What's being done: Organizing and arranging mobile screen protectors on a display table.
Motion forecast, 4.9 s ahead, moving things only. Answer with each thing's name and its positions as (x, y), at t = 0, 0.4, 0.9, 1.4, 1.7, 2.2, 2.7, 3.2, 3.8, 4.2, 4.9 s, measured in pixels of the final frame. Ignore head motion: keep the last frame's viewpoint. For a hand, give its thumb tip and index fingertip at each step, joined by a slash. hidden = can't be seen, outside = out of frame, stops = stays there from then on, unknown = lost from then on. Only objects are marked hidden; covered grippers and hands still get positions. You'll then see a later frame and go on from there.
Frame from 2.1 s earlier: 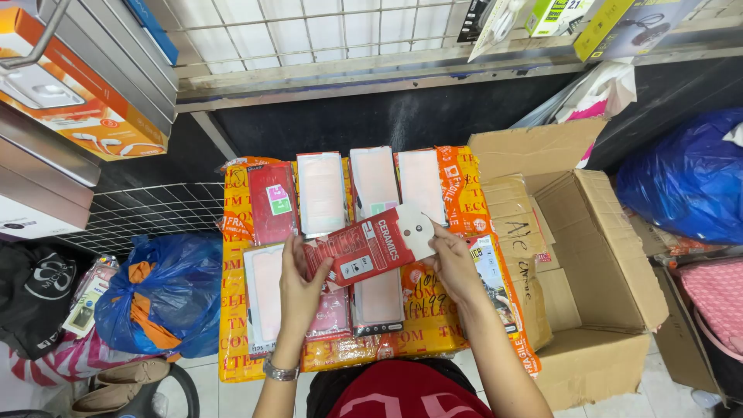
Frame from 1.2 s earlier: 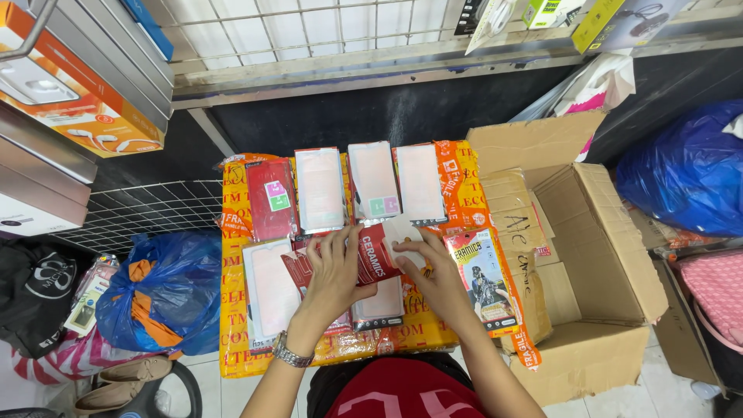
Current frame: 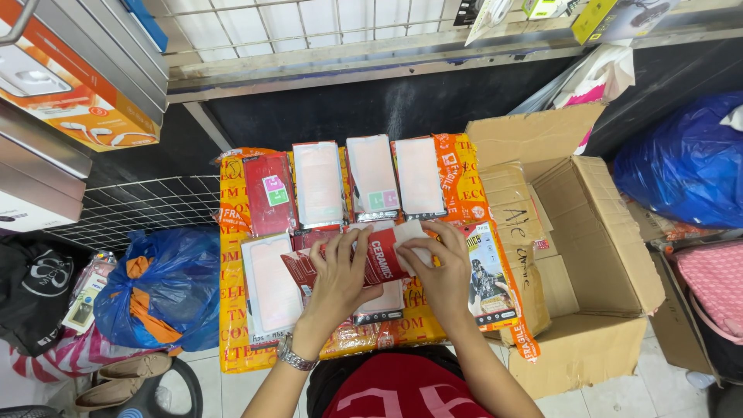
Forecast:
red Ceramics screen protector package: (362, 257) (364, 259) (363, 262) (355, 266) (351, 267) (347, 262) (342, 266) (352, 273) (343, 246) (370, 251) (402, 261)
pale pink sleeved screen protector: hidden hidden hidden hidden hidden (392, 225) (397, 231) (405, 213) (431, 204) (376, 249) (403, 264)
left hand: (382, 289)/(367, 229) (384, 296)/(373, 232) (381, 301)/(370, 235) (373, 299)/(367, 233) (368, 302)/(360, 235) (378, 281)/(352, 226) (378, 288)/(346, 232) (395, 281)/(350, 235) (333, 234)/(357, 222) (344, 226)/(369, 224) (401, 258)/(403, 242)
right hand: (404, 251)/(411, 242) (403, 252)/(425, 239) (400, 261)/(402, 238) (397, 261)/(393, 245) (405, 258)/(394, 241) (392, 243)/(402, 230) (434, 214)/(430, 213) (416, 218)/(409, 214) (446, 200)/(439, 190) (383, 239)/(384, 227) (415, 223)/(408, 207)

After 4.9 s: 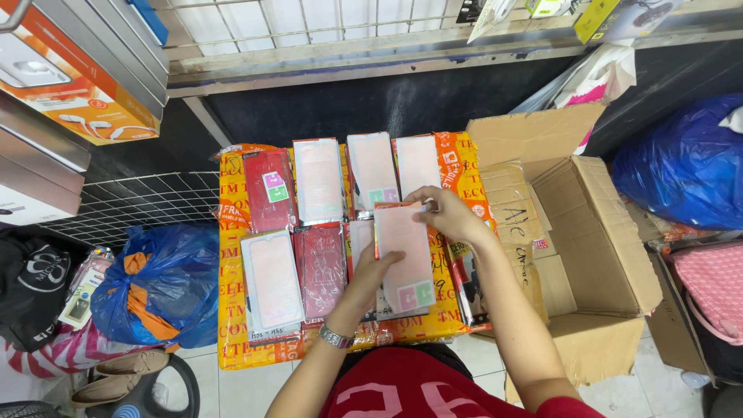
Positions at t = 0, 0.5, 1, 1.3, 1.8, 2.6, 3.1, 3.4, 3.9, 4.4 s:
red Ceramics screen protector package: (402, 258) (431, 255) (425, 262) hidden hidden hidden (432, 255) (432, 255) hidden hidden
pale pink sleeved screen protector: (404, 260) (432, 253) (426, 259) (427, 260) (429, 253) (432, 258) (435, 253) (421, 284) stops
red Ceramics screen protector package: (470, 279) (470, 279) (470, 279) (470, 279) (470, 279) (470, 279) (470, 279) (506, 254) (523, 223) (401, 227)
left hand: (401, 255)/(403, 239) (423, 304)/(416, 267) (403, 319)/(410, 290) (411, 314)/(413, 299) (415, 311)/(416, 299) (423, 316)/(432, 293) (430, 312)/(443, 285) (460, 319)/(482, 283) (438, 281)/(477, 265) (330, 255)/(352, 227)
right hand: (415, 220)/(408, 204) (440, 218)/(432, 206) (432, 226)/(428, 214) (431, 227)/(426, 216) (432, 219)/(437, 205) (441, 243)/(452, 208) (472, 220)/(479, 200) (491, 225)/(498, 209) (514, 202)/(518, 192) (429, 225)/(428, 199)

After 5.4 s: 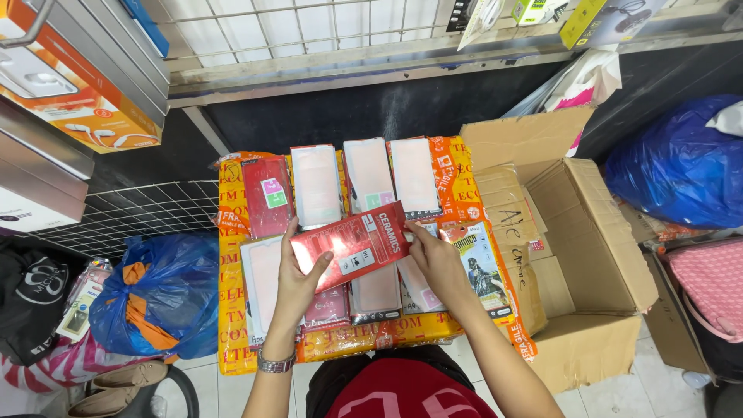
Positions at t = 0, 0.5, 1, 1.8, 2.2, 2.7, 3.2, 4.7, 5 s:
red Ceramics screen protector package: (352, 245) (355, 249) (349, 250) (352, 258) (352, 259) (332, 269) (328, 266) (408, 257) (431, 258)
pale pink sleeved screen protector: hidden hidden hidden hidden (400, 247) (392, 221) (443, 197) (414, 258) (437, 256)
left hand: (331, 255)/(293, 218) (388, 291)/(345, 209) (370, 281)/(346, 221) (374, 284)/(356, 229) (374, 286)/(358, 228) (372, 284)/(334, 228) (362, 288)/(316, 234) (397, 276)/(380, 240) (426, 318)/(426, 276)
right hand: (412, 246)/(408, 221) (420, 247)/(409, 233) (417, 248)/(415, 239) (392, 266)/(391, 255) (390, 266)/(393, 256) (415, 233)/(413, 224) (461, 196)/(455, 192) (416, 213)/(413, 202) (435, 216)/(433, 207)

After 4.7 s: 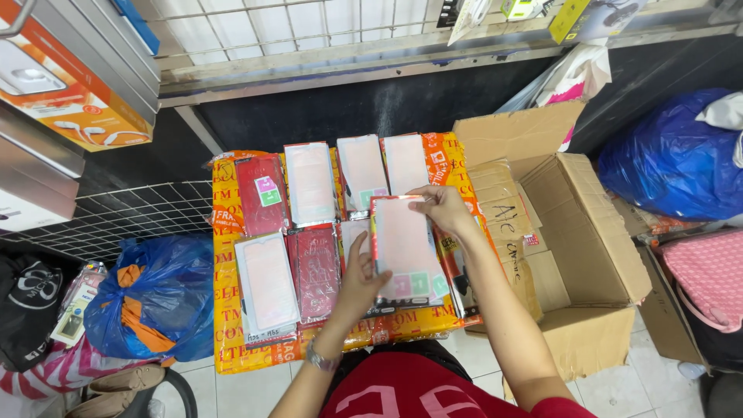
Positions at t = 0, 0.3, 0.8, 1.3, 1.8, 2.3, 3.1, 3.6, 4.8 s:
red Ceramics screen protector package: (402, 251) (425, 252) hidden hidden hidden hidden hidden hidden hidden
pale pink sleeved screen protector: (406, 248) (429, 246) (416, 253) (417, 250) (422, 258) stops
red Ceramics screen protector package: (461, 279) (461, 279) (461, 279) (461, 279) (485, 247) (499, 232) (365, 231) (348, 231) (357, 230)
left hand: (392, 270)/(374, 235) (421, 311)/(420, 270) (409, 313)/(423, 285) (411, 313)/(419, 290) (471, 328)/(491, 301) (470, 302)/(483, 286) (314, 262)/(327, 233) (304, 260)/(319, 240) (326, 265)/(315, 233)
right hand: (409, 207)/(407, 197) (428, 211)/(426, 202) (417, 221)/(414, 215) (423, 212)/(422, 208) (462, 215)/(458, 208) (473, 206)/(470, 202) (407, 227)/(403, 207) (413, 227)/(406, 197) (426, 219)/(419, 219)

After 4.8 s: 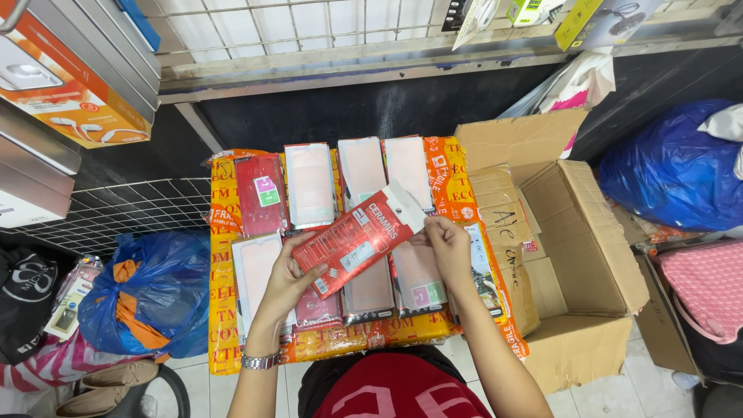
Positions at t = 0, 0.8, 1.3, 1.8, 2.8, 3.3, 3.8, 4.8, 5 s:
red Ceramics screen protector package: (358, 240) (349, 251) (347, 256) (335, 263) (337, 243) (364, 256) (377, 264) (416, 265) (415, 268)
pale pink sleeved screen protector: hidden hidden (404, 223) (415, 217) (397, 240) (357, 262) (370, 278) (415, 264) (415, 264)
left hand: (326, 267)/(315, 235) (366, 287)/(340, 218) (369, 288)/(351, 223) (364, 289)/(337, 226) (310, 227)/(349, 212) (364, 249)/(363, 230) (378, 266)/(380, 244) (415, 321)/(419, 288) (408, 313)/(416, 290)
right hand: (427, 223)/(420, 223) (416, 237)/(418, 224) (396, 248)/(399, 239) (454, 204)/(443, 200) (404, 225)/(404, 216) (368, 249)/(385, 220) (389, 223)/(388, 196) (418, 231)/(415, 217) (419, 235)/(415, 222)

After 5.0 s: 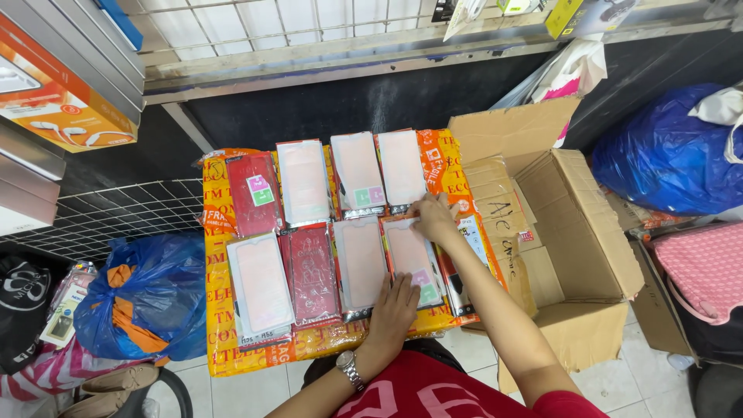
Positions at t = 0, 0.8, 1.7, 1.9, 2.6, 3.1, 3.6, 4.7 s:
pale pink sleeved screen protector: (412, 262) (428, 265) stops
red Ceramics screen protector package: (464, 269) (476, 258) (504, 243) (493, 208) (352, 237) (368, 245) (351, 252) (362, 239)
left hand: (406, 308)/(413, 284) (450, 322)/(459, 290) (474, 312)/(489, 296) (409, 266)/(433, 251) (298, 251)/(289, 227) (327, 270)/(327, 241) (315, 256)/(317, 245) (341, 260)/(296, 215)
right hand: (414, 229)/(410, 216) (460, 205)/(452, 192) (482, 199)/(478, 196) (488, 175)/(481, 172) (405, 233)/(400, 204) (407, 234)/(401, 216) (390, 241)/(400, 211) (414, 234)/(400, 221)

